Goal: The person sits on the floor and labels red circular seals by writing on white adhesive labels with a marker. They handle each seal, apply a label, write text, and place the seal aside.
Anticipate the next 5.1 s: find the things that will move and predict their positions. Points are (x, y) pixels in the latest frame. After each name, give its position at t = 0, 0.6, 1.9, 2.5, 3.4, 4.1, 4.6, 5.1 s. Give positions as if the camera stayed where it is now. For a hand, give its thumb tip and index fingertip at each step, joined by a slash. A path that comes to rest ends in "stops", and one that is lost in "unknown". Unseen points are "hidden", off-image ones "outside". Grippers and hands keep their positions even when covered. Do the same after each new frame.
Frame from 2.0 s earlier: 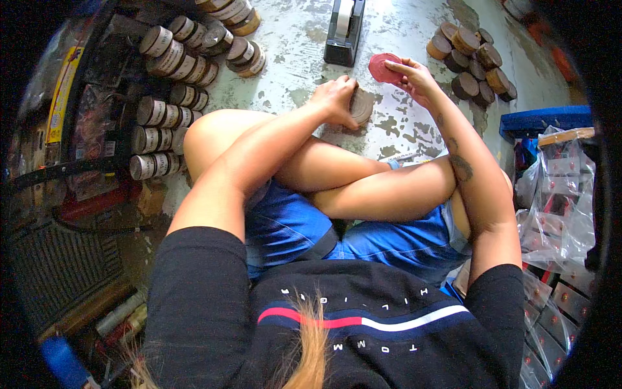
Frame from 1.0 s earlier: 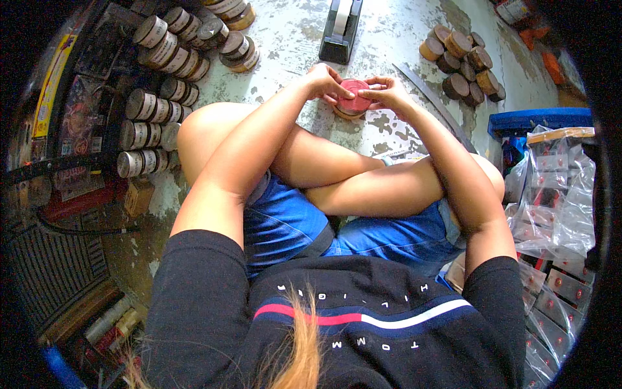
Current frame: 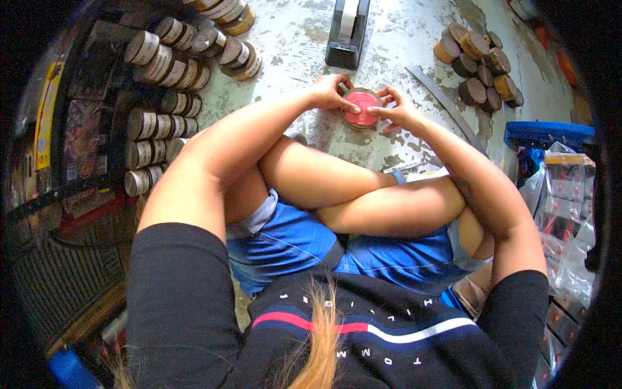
left hand: (358, 113)/(349, 91) (360, 112)/(356, 93) (358, 110)/(354, 93) (355, 117)/(352, 94) (359, 105)/(352, 91) (357, 97)/(347, 88) (358, 109)/(357, 81) (314, 199)/(337, 189)

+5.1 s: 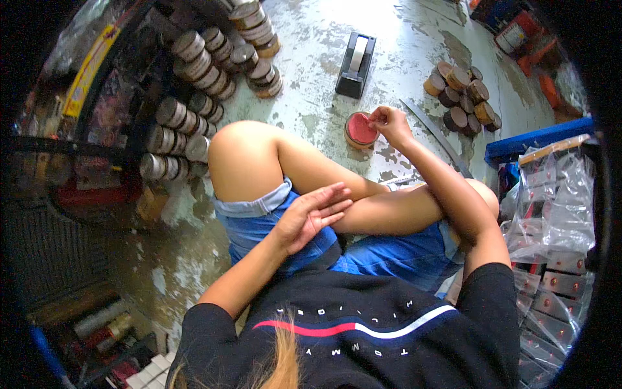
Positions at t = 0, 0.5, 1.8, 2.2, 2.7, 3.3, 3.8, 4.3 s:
red circular seal: (362, 128) (317, 183) (264, 217) (267, 206) (235, 180) stops
left hand: (325, 188)/(343, 186) (242, 154)/(322, 144) (193, 187)/(279, 188) (164, 193)/(251, 163) (174, 206)/(197, 142) (241, 259)/(161, 173) (304, 169)/(241, 102) (352, 242)/(340, 171)
right hand: (372, 126)/(373, 121) (345, 216)/(342, 204) (290, 198)/(290, 180) (284, 209)/(281, 184) (275, 164)/(273, 145) (404, 178)/(399, 171) (401, 174)/(399, 172) (403, 174)/(398, 168)

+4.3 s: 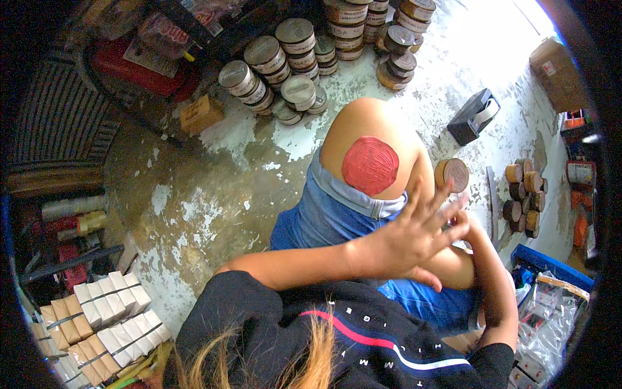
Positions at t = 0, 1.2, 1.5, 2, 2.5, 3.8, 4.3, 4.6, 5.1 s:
silver permanent marker: hidden (530, 203) (514, 205) (516, 260) (496, 263) (502, 197) (460, 147) (429, 153) (459, 237)
black marker cap: hidden hidden hidden hidden hidden (492, 156) (450, 96) (430, 109) (410, 223)
white adhesive label: hidden hidden hidden hidden hidden (468, 175) (388, 123) (376, 128) (381, 130)
left hand: (439, 286)/(468, 224) (442, 267)/(436, 261) (440, 267)/(432, 262) (438, 269)/(431, 263) (436, 267)/(429, 261) (432, 284)/(430, 277) (372, 158)/(345, 114) (364, 148)/(346, 103) (415, 235)/(407, 210)
right hand: (454, 228)/(453, 221) (521, 188)/(525, 187) (503, 197)/(506, 196) (503, 254)/(511, 253) (473, 272)/(480, 272) (482, 191)/(490, 176) (425, 137)/(435, 119) (405, 151)/(408, 136) (466, 221)/(436, 219)

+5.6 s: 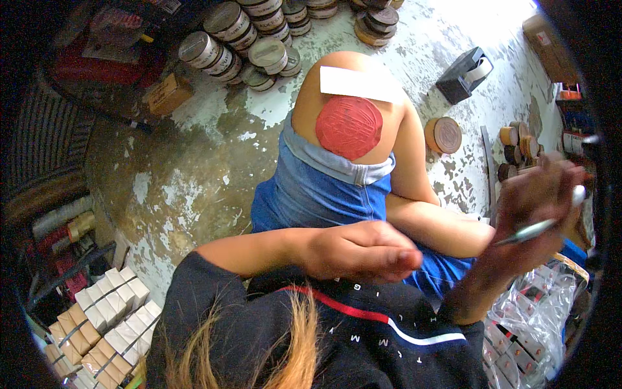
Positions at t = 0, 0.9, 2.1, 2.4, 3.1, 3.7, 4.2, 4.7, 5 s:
silver permanent marker: (533, 230) (414, 65) (409, 74) (409, 74) (414, 78) (415, 85) (419, 82) (422, 82) (426, 78)
black marker cap: (350, 131) (271, 56) (269, 61) stops
left hand: (408, 262)/(387, 279) (331, 78)/(292, 57) (325, 80)/(288, 59) (324, 80)/(287, 59) (324, 82)/(289, 61) (323, 82)/(288, 62) stops
right hand: (580, 190)/(548, 200) (365, 42)/(380, 52) (355, 51)/(373, 66) (358, 49)/(373, 66) (363, 49)/(379, 66) (363, 54)/(379, 74) (375, 54)/(385, 72) (375, 53)/(389, 73) (388, 49)/(392, 66)

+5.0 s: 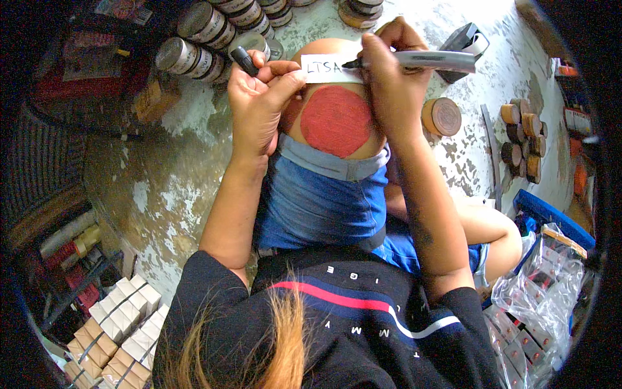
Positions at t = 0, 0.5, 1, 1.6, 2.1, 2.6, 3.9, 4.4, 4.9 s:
silver permanent marker: (418, 60) (532, 155) (490, 148) (495, 149) (484, 144) (482, 142) stops
black marker cap: (244, 61) (207, 124) (443, 89) (452, 90) (426, 71) (415, 75) (422, 77) (419, 75) (417, 75)
long metal ruler: (494, 156) (494, 156) (485, 139) (476, 151) (469, 148) stops
left hand: (300, 74)/(263, 59) (302, 101)/(251, 92) (462, 139)/(441, 93) (445, 133)/(445, 89) (444, 91)/(429, 77) (433, 92)/(415, 79) (440, 106)/(426, 83) (435, 102)/(422, 80) (434, 102)/(421, 80)
right hand: (372, 32)/(378, 50) (518, 137)/(520, 138) (484, 155)/(493, 152) (477, 151)/(475, 152) (467, 148)/(468, 151) stops

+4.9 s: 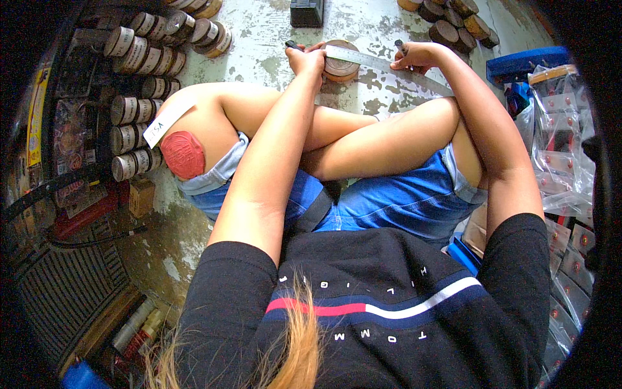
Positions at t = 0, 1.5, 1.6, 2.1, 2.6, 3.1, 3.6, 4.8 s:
silver permanent marker: (400, 48) (233, 26) (190, 53) (192, 68) (190, 66) (189, 71) (197, 66) (212, 57)
black marker cap: (293, 45) (133, 144) (138, 138) (147, 132) stops
left hand: (325, 52)/(301, 45) (180, 131)/(134, 140) (184, 125)/(141, 134) (186, 120)/(152, 128) stops
right hand: (390, 70)/(397, 66) (202, 54)/(213, 46) (163, 79)/(179, 70) (168, 86)/(183, 85) (166, 84)/(180, 83) (164, 89)/(177, 89) (171, 86)/(182, 85) (184, 73)/(194, 75)

